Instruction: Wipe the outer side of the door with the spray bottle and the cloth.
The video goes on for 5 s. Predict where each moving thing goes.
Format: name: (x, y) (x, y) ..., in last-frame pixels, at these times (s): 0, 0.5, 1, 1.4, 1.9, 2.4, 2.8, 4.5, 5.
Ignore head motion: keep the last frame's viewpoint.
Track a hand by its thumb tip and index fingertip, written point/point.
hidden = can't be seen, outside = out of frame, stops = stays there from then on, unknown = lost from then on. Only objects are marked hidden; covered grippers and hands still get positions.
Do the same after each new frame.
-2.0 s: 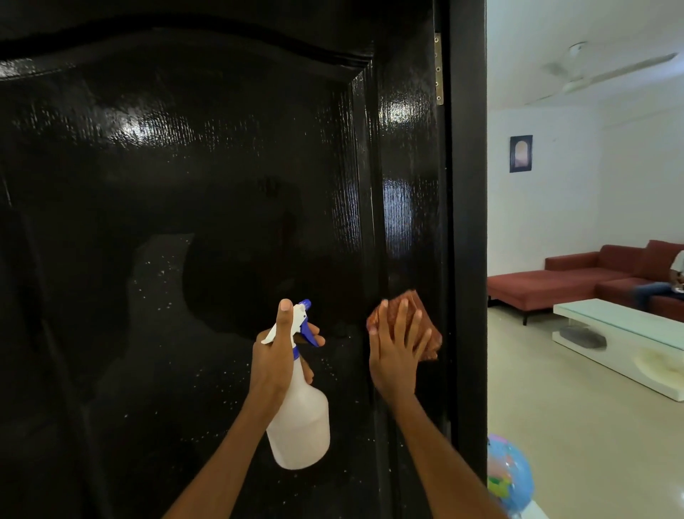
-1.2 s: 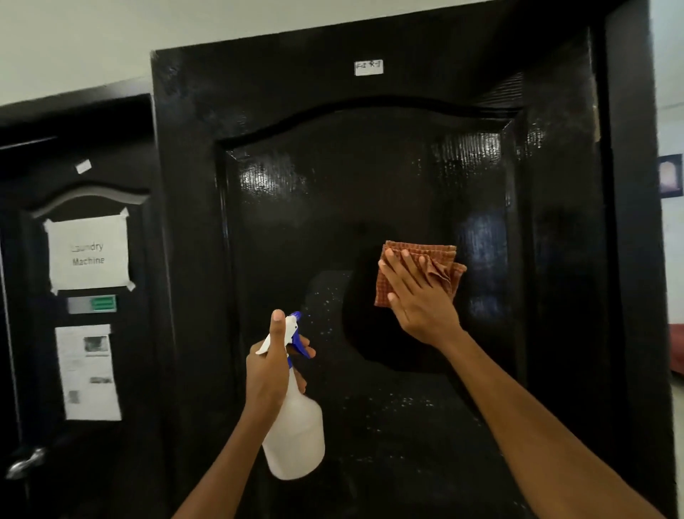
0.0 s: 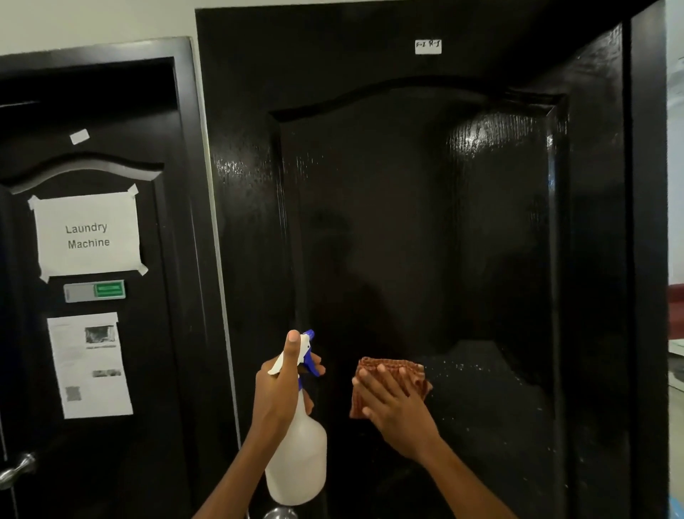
white spray bottle with blue trigger: (297, 437) (248, 497) (215, 482) outside (320, 515) (382, 499) (458, 511) (565, 494) outside
reddish-brown checked cloth: (390, 386) (360, 336) (323, 312) (341, 438) (514, 360) (438, 407) (555, 381) (612, 460) (587, 439)
left hand: (291, 338)/(317, 363) (236, 400)/(264, 418) (209, 388)/(242, 406) (260, 419)/(285, 440) (308, 414)/(334, 438) (360, 412)/(385, 437) (432, 421)/(453, 445) (548, 413)/(555, 444) (528, 453)/(540, 479)
right hand: (375, 402)/(368, 367) (327, 347)/(342, 316) (293, 343)/(299, 308) (334, 467)/(314, 434) (496, 345)/(519, 341) (426, 438)/(420, 405) (531, 386)/(544, 356) (586, 441)/(604, 432) (552, 432)/(569, 408)

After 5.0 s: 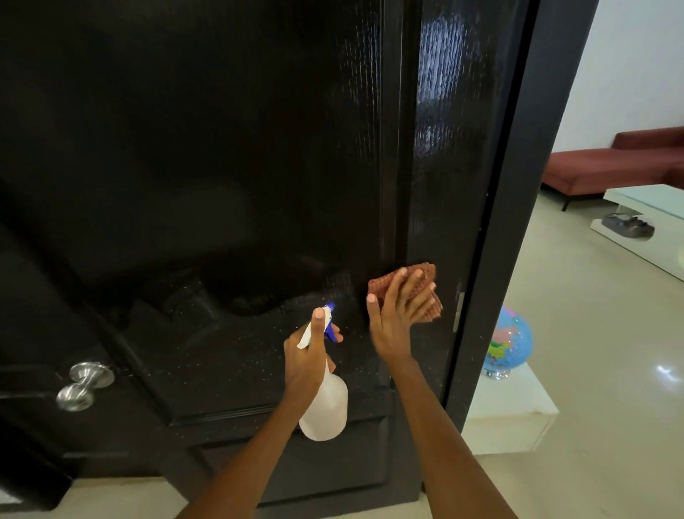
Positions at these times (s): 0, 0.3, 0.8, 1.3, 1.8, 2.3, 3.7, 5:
white spray bottle with blue trigger: (325, 385) (316, 376) (301, 408) (263, 411) (264, 430) (238, 418) (240, 461) (327, 442)
reddish-brown checked cloth: (405, 293) (394, 263) (390, 346) (371, 304) (363, 333) (318, 321) (377, 339) (441, 359)
left hand: (317, 312)/(337, 333) (303, 309)/(327, 327) (292, 343)/(313, 356) (247, 356)/(277, 357) (243, 394)/(273, 384) (206, 387)/(243, 373) (220, 426)/(248, 416) (331, 405)/(347, 400)
right hand: (369, 287)/(401, 262) (362, 264)/(390, 238) (361, 337)/(388, 315) (338, 306)/(355, 282) (332, 335)/(344, 311) (298, 334)/(292, 308) (347, 339)/(359, 317) (422, 342)/(457, 332)

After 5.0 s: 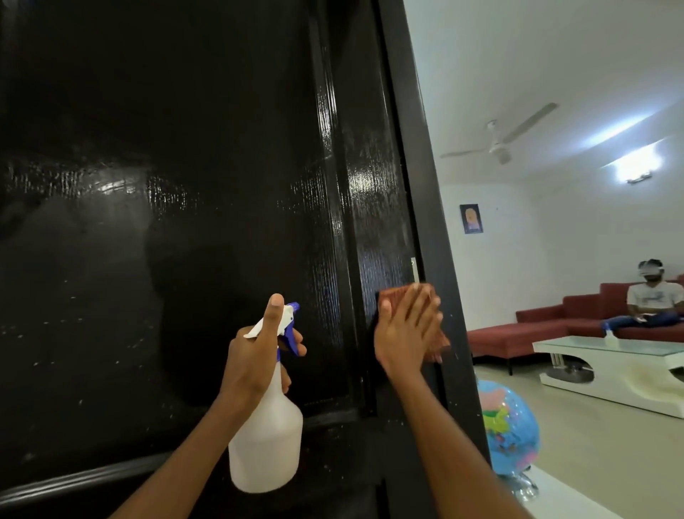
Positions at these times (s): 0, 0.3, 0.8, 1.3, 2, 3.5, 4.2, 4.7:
white spray bottle with blue trigger: (268, 417) (292, 393) (311, 509) (281, 518) outside outside outside outside
reddish-brown checked cloth: (413, 321) (389, 286) (430, 462) (393, 408) (381, 443) (363, 440) (201, 248) (216, 365)
left hand: (278, 300)/(300, 339) (297, 286)/(316, 326) (311, 385)/(334, 424) (285, 393)/(307, 428) (235, 429)/(260, 465) (77, 480)/(122, 518) outside outside
right hand: (385, 293)/(417, 278) (359, 284)/(381, 257) (403, 428)/(433, 409) (363, 422)/(370, 385) (351, 440)/(374, 407) (334, 423)/(364, 397) (157, 270)/(175, 226) (192, 398)/(176, 358)

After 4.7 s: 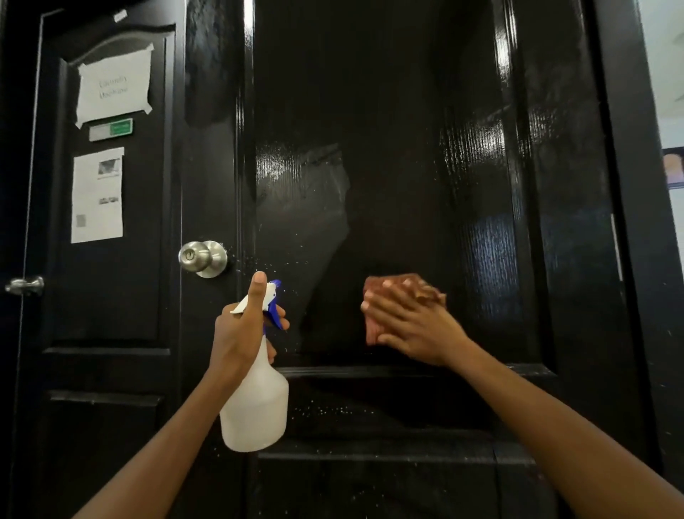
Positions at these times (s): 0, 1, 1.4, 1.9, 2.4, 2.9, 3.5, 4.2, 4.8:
white spray bottle with blue trigger: (256, 385) (227, 319) (210, 316) (194, 375) (170, 416) (155, 348) (111, 216) (113, 336) (104, 353)
reddish-brown checked cloth: (401, 306) (328, 203) (324, 169) (271, 277) (327, 227) (275, 220) (204, 113) (250, 225) (229, 210)
left hand: (258, 278)/(283, 317) (217, 218)/(246, 251) (212, 212)/(238, 251) (189, 271)/(218, 308) (176, 298)/(204, 337) (151, 224)/(186, 272) (116, 112)/(149, 166) (119, 210)/(153, 261) (116, 226)/(151, 270)
right hand: (383, 330)/(371, 297) (299, 225)/(297, 196) (295, 189)/(294, 155) (247, 319)/(239, 287) (300, 243)/(308, 208) (249, 235)/(247, 208) (175, 137)/(170, 113) (228, 247)/(218, 223) (206, 232)/(193, 212)

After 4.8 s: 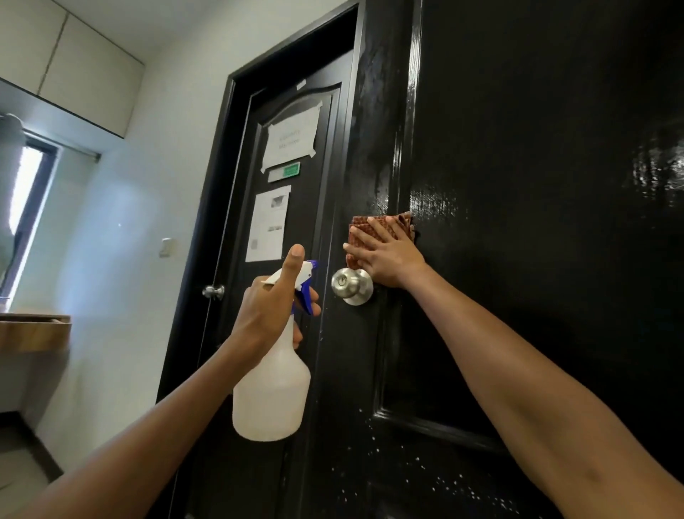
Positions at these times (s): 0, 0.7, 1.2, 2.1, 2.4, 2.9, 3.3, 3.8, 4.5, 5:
white spray bottle with blue trigger: (275, 371) (272, 403) (277, 481) outside outside outside outside outside outside outside
reddish-brown checked cloth: (381, 241) (354, 362) (359, 370) (470, 452) (607, 491) (410, 423) (676, 511) outside outside (354, 452)
left hand: (299, 252)/(317, 296) (289, 280)/(308, 326) (295, 353)/(312, 393) (325, 410)/(352, 457) (370, 432)/(396, 485) (335, 431)/(362, 476) (411, 464)/(439, 514) outside outside outside
right hand: (358, 261)/(347, 241) (337, 380)/(319, 354) (344, 394)/(332, 360) (458, 490)/(448, 435) outside/(569, 464) (389, 448)/(382, 406) outside/(638, 482) outside outside/(423, 509) (324, 483)/(329, 436)

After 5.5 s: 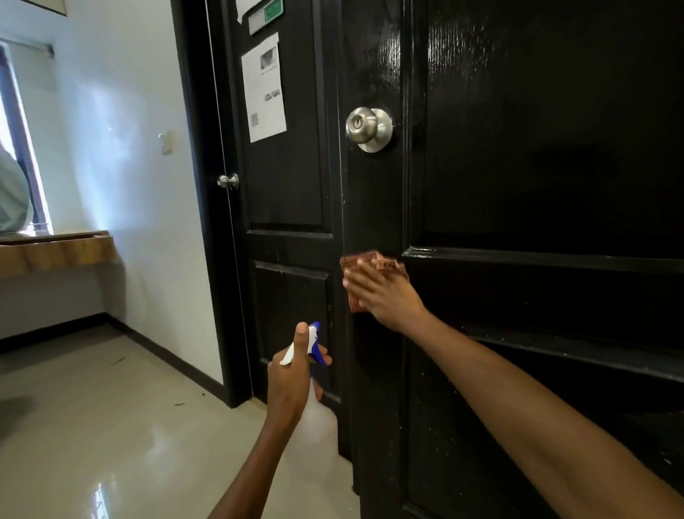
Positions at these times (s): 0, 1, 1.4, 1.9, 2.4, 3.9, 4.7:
white spray bottle with blue trigger: (311, 421) (350, 441) (352, 425) (408, 441) (365, 446) (402, 443) (516, 452)
reddish-brown checked cloth: (373, 280) (421, 309) (426, 306) (625, 375) (423, 323) (505, 347) (650, 377)
left hand: (302, 328)/(324, 349) (338, 355)/(359, 375) (345, 339)/(366, 361) (404, 345)/(424, 373) (356, 347)/(379, 371) (397, 342)/(416, 374) (516, 342)/(539, 379)
right hand: (363, 292)/(346, 266) (408, 336)/(395, 307) (412, 336)/(399, 304) (577, 397)/(591, 354) (408, 349)/(402, 314) (480, 371)/(481, 331) (613, 396)/(614, 352)

